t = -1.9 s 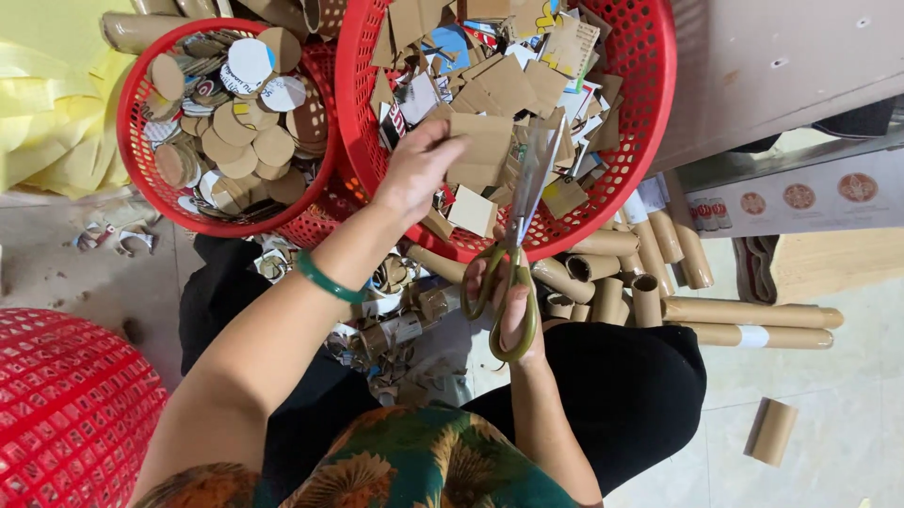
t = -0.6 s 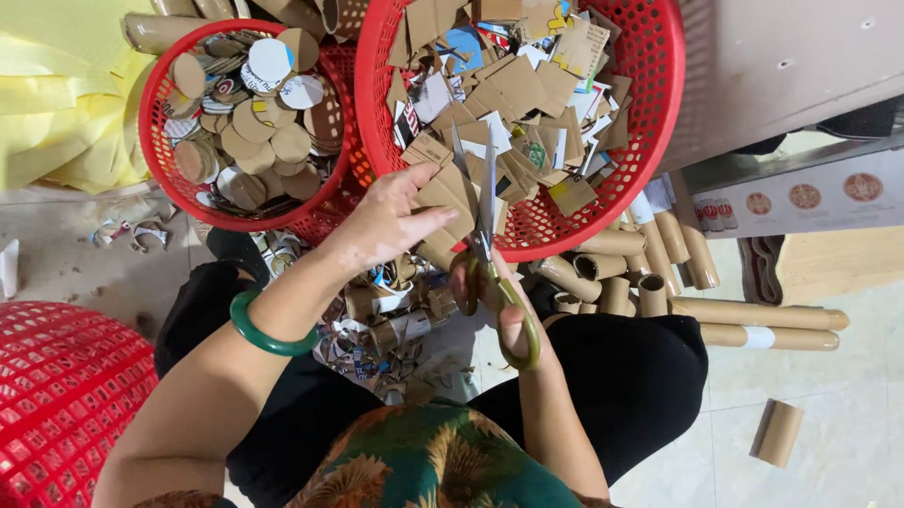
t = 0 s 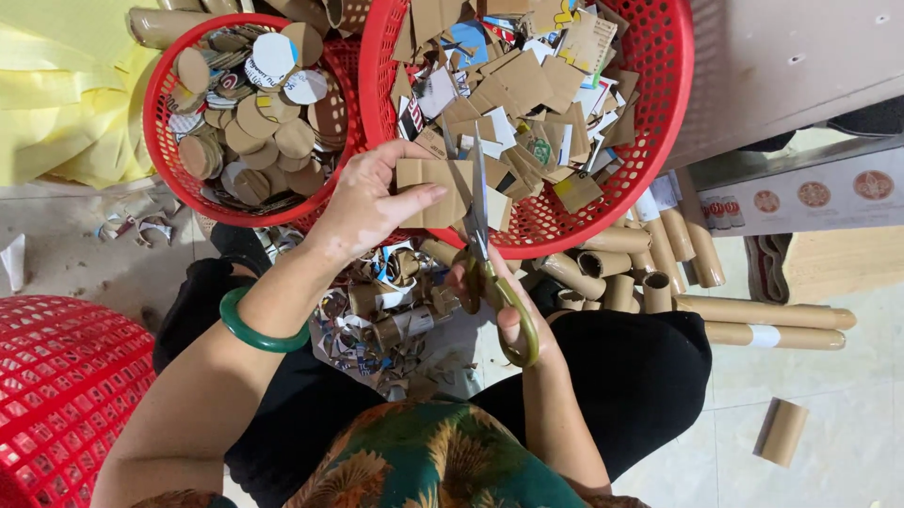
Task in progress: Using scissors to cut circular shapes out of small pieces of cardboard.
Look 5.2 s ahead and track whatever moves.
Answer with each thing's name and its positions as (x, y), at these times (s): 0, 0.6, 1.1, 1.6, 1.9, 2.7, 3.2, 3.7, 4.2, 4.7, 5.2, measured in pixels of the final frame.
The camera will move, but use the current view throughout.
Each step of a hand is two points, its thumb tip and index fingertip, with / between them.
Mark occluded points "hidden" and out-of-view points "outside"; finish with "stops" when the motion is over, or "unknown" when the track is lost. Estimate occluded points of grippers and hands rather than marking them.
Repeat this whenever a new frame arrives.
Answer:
small brown cardboard piece: (435, 192) (433, 198) (434, 200) (429, 204) (425, 196) (439, 193) (433, 187) (430, 189) (425, 201) (423, 208) (417, 216)
left hand: (439, 192)/(435, 167) (438, 201)/(438, 171) (439, 203)/(438, 177) (441, 201)/(425, 180) (436, 189)/(419, 164) (446, 201)/(443, 175) (440, 200)/(448, 175) (433, 201)/(444, 170) (426, 210)/(436, 186) (425, 214)/(433, 190) (419, 218)/(426, 201)
right hand: (518, 323)/(466, 236) (517, 323)/(461, 241) (532, 320)/(462, 246) (524, 321)/(456, 245) (528, 313)/(457, 254) (519, 318)/(461, 230) (528, 311)/(456, 244) (534, 311)/(459, 255) (529, 315)/(456, 260) (533, 316)/(451, 260) (529, 314)/(444, 255)

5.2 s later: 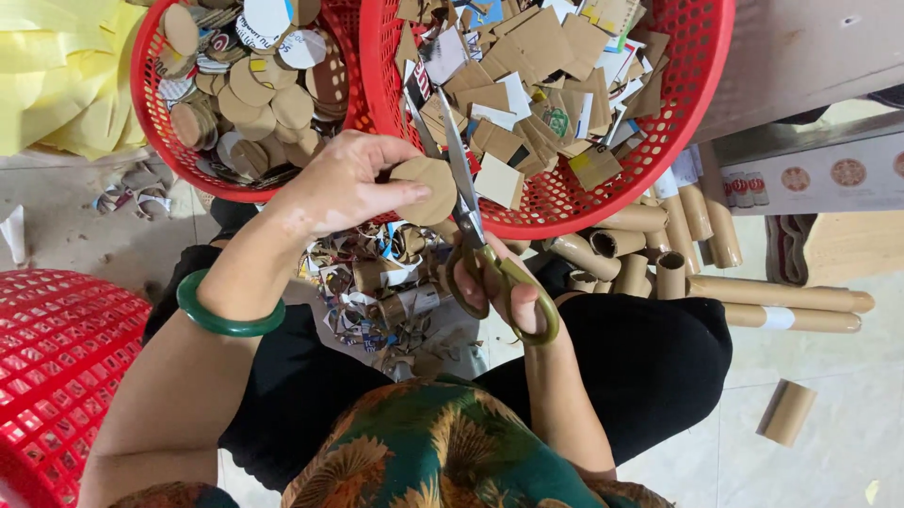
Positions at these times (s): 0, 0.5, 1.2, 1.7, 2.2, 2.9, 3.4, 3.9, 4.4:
large scissors with olive-gold handles: (470, 229) (466, 231) (524, 219) (534, 212) (536, 211) (543, 210) (516, 225) (494, 227) (499, 226)
small brown cardboard piece: (422, 190) (383, 157) (236, 29) stops
small brown cardboard piece: hidden hidden hidden hidden (449, 88) (456, 91) (480, 156) (443, 160) (446, 164)
left hand: (424, 193)/(431, 174) (381, 161)/(385, 144) (435, 141)/(459, 91) (464, 98)/(458, 72) (459, 148)/(463, 121) (455, 114)/(455, 113) (486, 157)/(484, 125) (449, 160)/(441, 135) (453, 165)/(444, 143)
right hand: (540, 299)/(450, 233) (511, 284)/(448, 243) (544, 249)/(500, 220) (539, 249)/(507, 211) (542, 247)/(514, 208) (546, 250)/(522, 207) (524, 293)/(512, 205) (532, 298)/(477, 225) (535, 300)/(478, 228)

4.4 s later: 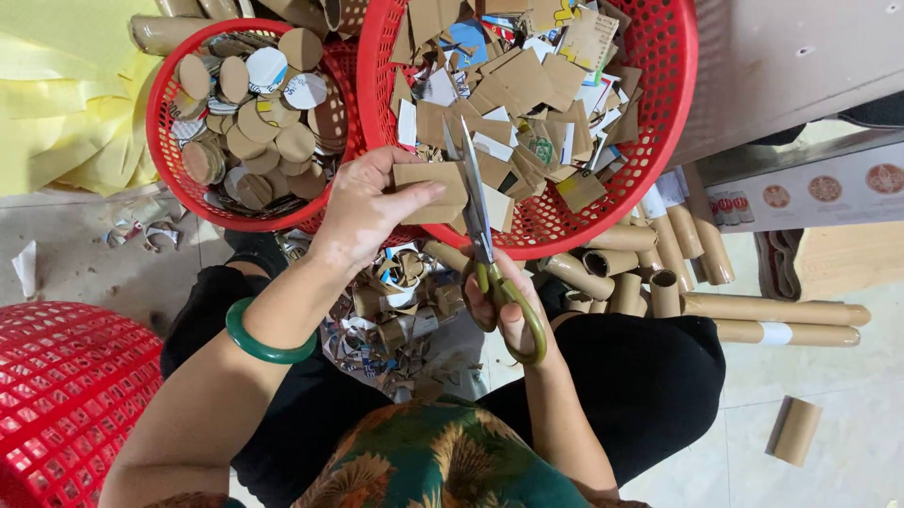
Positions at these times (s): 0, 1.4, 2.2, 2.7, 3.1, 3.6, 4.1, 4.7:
large scissors with olive-gold handles: (483, 248) (476, 250) (484, 244) (480, 245) (473, 249) (477, 248) (506, 248) (545, 245)
small brown cardboard piece: (431, 192) (435, 198) (449, 201) (440, 207) (427, 205) (432, 210) (370, 124) (242, 120)
left hand: (437, 193)/(429, 173) (448, 206)/(449, 179) (456, 224)/(461, 210) (441, 207)/(454, 203) (429, 212)/(441, 193) (430, 216)/(438, 197) (361, 147)/(366, 141) (456, 242)/(444, 197)
right hand: (517, 318)/(465, 251) (507, 331)/(472, 239) (537, 322)/(463, 234) (534, 324)/(465, 245) (526, 320)/(457, 266) (529, 314)/(458, 262) (544, 307)/(482, 243) (569, 291)/(521, 239)

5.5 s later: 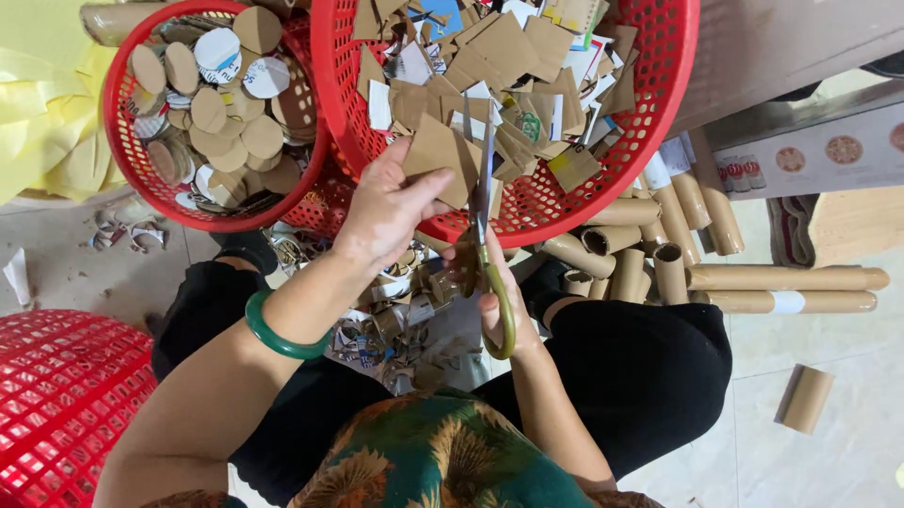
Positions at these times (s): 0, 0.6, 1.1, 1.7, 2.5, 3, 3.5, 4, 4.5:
large scissors with olive-gold handles: (480, 229) (474, 234) (485, 229) (473, 231) (478, 233) (464, 234) stops
small brown cardboard piece: (442, 161) (422, 162) (411, 145) (435, 168) (435, 176) (420, 197) (412, 177) (422, 182) (411, 165)
left hand: (444, 175)/(443, 140) (433, 176)/(418, 130) (406, 156)/(405, 130) (436, 178)/(446, 163) (437, 179)/(437, 157) (429, 196)/(435, 175) (426, 179)/(421, 156) (437, 188)/(434, 172) (419, 183)/(429, 156)
right hand: (492, 307)/(478, 219) (490, 300)/(468, 227) (499, 284)/(470, 225) (499, 312)/(457, 219) (510, 306)/(460, 233) (509, 317)/(445, 230) (499, 305)/(447, 242) (511, 301)/(449, 236) (515, 302)/(451, 220)

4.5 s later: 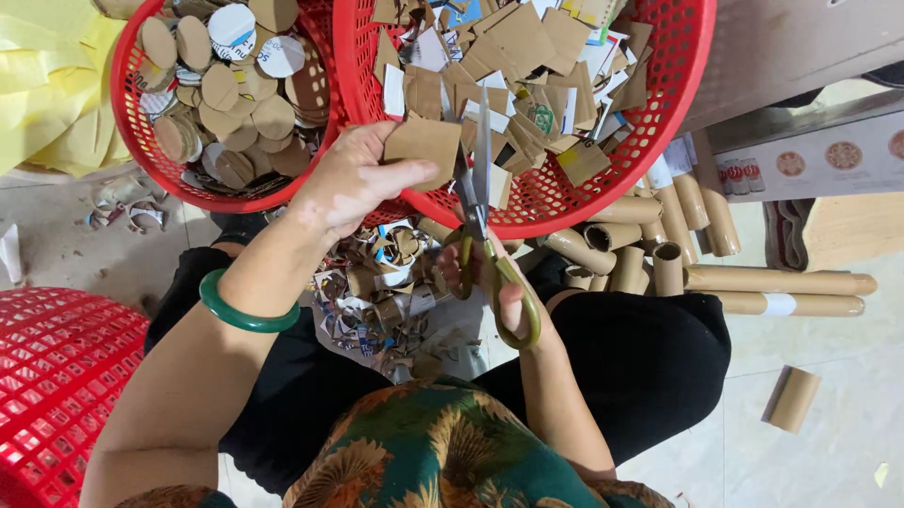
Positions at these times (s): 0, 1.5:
small brown cardboard piece: (422, 152) (442, 182)
left hand: (430, 171)/(440, 144) (440, 189)/(447, 177)

